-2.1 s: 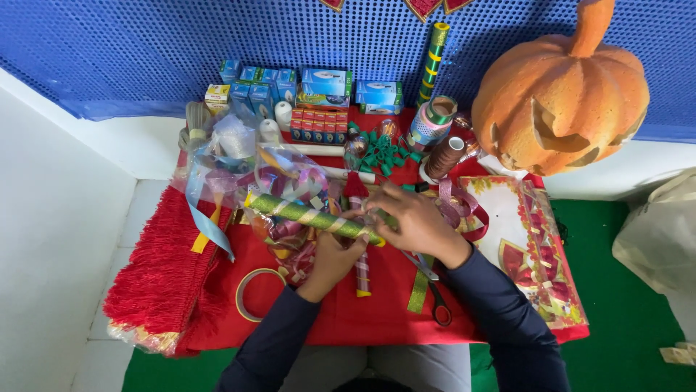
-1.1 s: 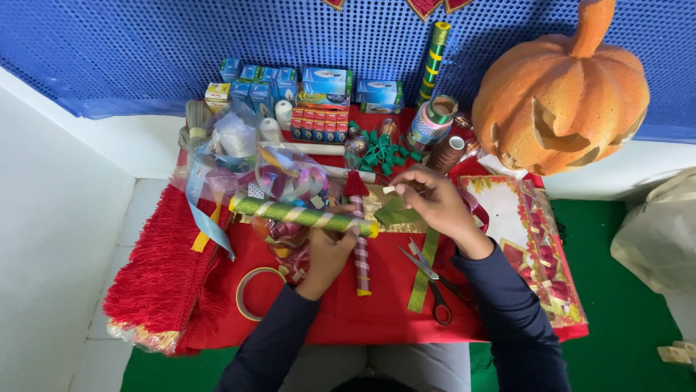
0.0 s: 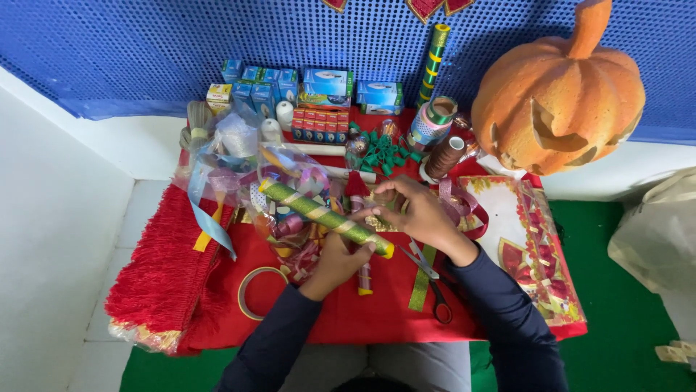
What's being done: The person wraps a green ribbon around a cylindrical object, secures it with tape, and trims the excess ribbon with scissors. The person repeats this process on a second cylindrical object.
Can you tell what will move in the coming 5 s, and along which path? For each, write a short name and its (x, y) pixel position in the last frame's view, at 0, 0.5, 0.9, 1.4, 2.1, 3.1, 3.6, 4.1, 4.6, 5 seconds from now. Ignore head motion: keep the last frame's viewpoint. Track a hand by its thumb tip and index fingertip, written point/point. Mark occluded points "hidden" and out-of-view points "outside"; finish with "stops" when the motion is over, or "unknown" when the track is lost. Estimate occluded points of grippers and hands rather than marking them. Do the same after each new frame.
black-handled scissors: (431, 280) (431, 280) (431, 280) (433, 283) (441, 294) (416, 283) (416, 283) (426, 273) (419, 264) (414, 266)
left hand: (373, 249)/(371, 216) (371, 242)/(365, 210) (374, 238)/(370, 207) (371, 231)/(362, 202) (370, 230)/(364, 203) (378, 238)/(371, 205) (379, 239)/(372, 206) (378, 244)/(380, 212) (366, 237)/(374, 209) (367, 238)/(376, 211)
right hand: (379, 210)/(377, 191) (439, 237)/(441, 220) (441, 310)/(454, 287) (444, 309)/(450, 288) (451, 320)/(458, 302) (417, 322)/(417, 286) (413, 318)/(413, 291) (441, 314)/(411, 291) (416, 292)/(430, 260) (416, 294)/(422, 254)

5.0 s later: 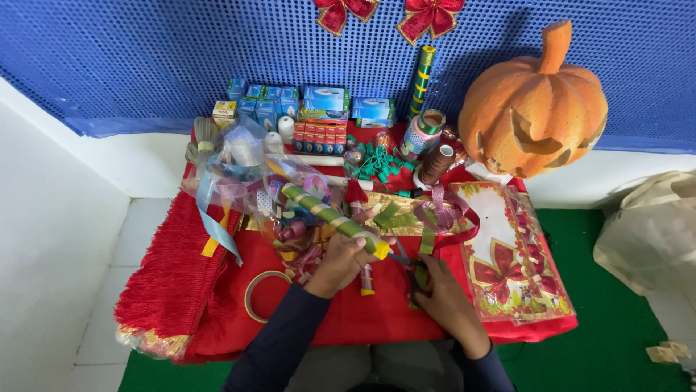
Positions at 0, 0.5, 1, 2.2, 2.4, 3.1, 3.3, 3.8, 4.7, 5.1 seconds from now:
green and gold ribbon-wrapped tube: (335, 220) (335, 220) (336, 220) (334, 220) (335, 220) (335, 220) (335, 221) (331, 221) (322, 225) (324, 224)
black-handled scissors: (411, 267) (412, 264) (412, 264) (412, 264) (412, 264) (412, 264) (412, 264) (420, 268) (417, 289) (412, 288)
left hand: (367, 238)/(374, 213) (369, 240)/(373, 210) (368, 241)/(372, 213) (367, 241)/(369, 224) (367, 241)/(368, 221) (369, 240)/(374, 236) (369, 239)/(376, 239) (372, 242)/(370, 219) stops
right hand: (414, 293)/(418, 255) (408, 256)/(392, 242) (391, 254)/(385, 249) (483, 261)/(486, 256) (483, 263)/(488, 258) (471, 274)/(473, 259) (427, 292)/(428, 261) (429, 289)/(427, 261) (420, 325)/(420, 282) (415, 324)/(411, 287)

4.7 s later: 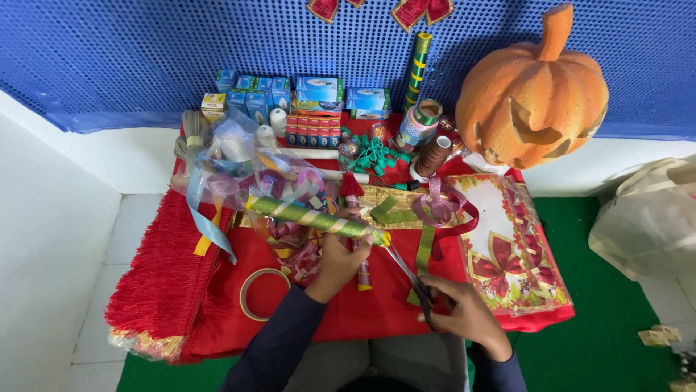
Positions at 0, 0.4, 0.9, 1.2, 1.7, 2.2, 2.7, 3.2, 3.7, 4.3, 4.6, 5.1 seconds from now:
right hand: (419, 319)/(418, 276) (414, 318)/(409, 281) (415, 307)/(403, 282) (417, 300)/(406, 280) (426, 325)/(407, 301) (424, 323)/(403, 300) (411, 314)/(400, 296) (411, 309)/(400, 295) (430, 313)/(402, 295) (424, 318)/(402, 299) stops

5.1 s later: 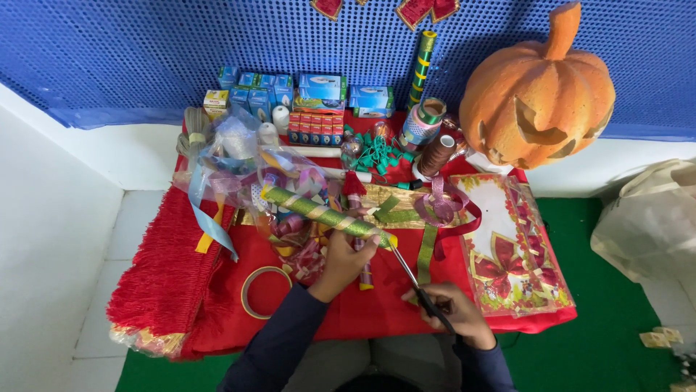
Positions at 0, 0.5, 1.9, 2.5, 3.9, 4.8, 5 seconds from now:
right hand: (427, 320)/(405, 301) (422, 316)/(401, 295) (420, 315)/(399, 295) (413, 314)/(398, 295) (425, 313)/(396, 295) (406, 301)/(397, 291) (420, 315)/(397, 294)

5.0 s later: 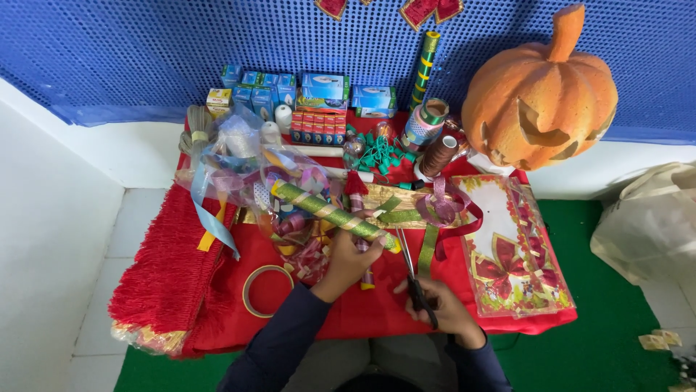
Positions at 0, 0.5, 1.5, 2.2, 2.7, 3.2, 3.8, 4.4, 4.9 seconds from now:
green and gold ribbon-wrapped tube: (335, 216) (336, 217) (336, 220) (336, 222) (336, 220) (353, 215) (364, 219) (343, 213) (342, 213)
black-handled scissors: (413, 278) (443, 245) (456, 258) stops
small piece of tape: hidden hidden hidden hidden hidden hidden (403, 227) (401, 240) (401, 244)
left hand: (383, 238)/(375, 216) (383, 241)/(376, 216) (382, 247)/(378, 215) (385, 244)/(379, 214) (387, 242)/(379, 212) (391, 254)/(389, 218) (395, 258)/(397, 220) (386, 247)/(379, 207) (385, 243)/(377, 205)
right hand: (421, 315)/(398, 293) (444, 275)/(453, 250) (394, 244)/(389, 224) (393, 240)/(384, 237) (391, 239)/(382, 234) (403, 224)/(411, 209) (409, 222)/(411, 218) (405, 236)/(407, 236) (398, 242)/(402, 238)

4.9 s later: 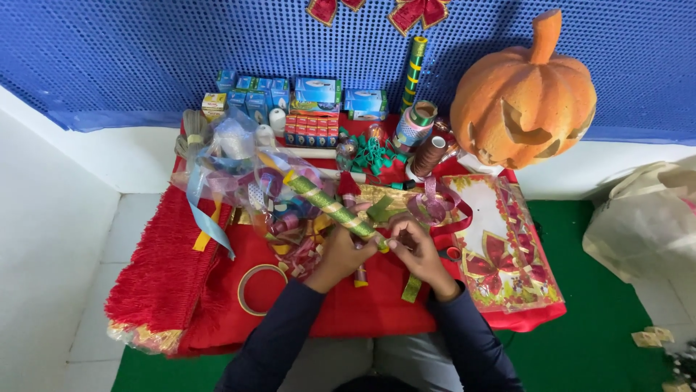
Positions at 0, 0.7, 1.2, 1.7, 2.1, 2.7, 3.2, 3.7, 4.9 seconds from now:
small piece of tape: (394, 241) (395, 231) (392, 225) (392, 235) (390, 226) hidden hidden (385, 223) hidden
left hand: (378, 240)/(370, 203) (379, 237)/(370, 200) (377, 240)/(370, 204) (382, 234)/(368, 213) (379, 234)/(368, 199) (382, 231)/(371, 218) (379, 237)/(367, 195) (379, 230)/(370, 210) (381, 241)/(374, 225)
right hand: (391, 239)/(395, 235) (391, 244)/(400, 230) (385, 243)/(399, 225) (398, 232)/(398, 232) (395, 239)/(398, 226) (384, 237)/(397, 204) (383, 235)/(404, 204) (396, 230)/(394, 222) (382, 236)/(389, 236)

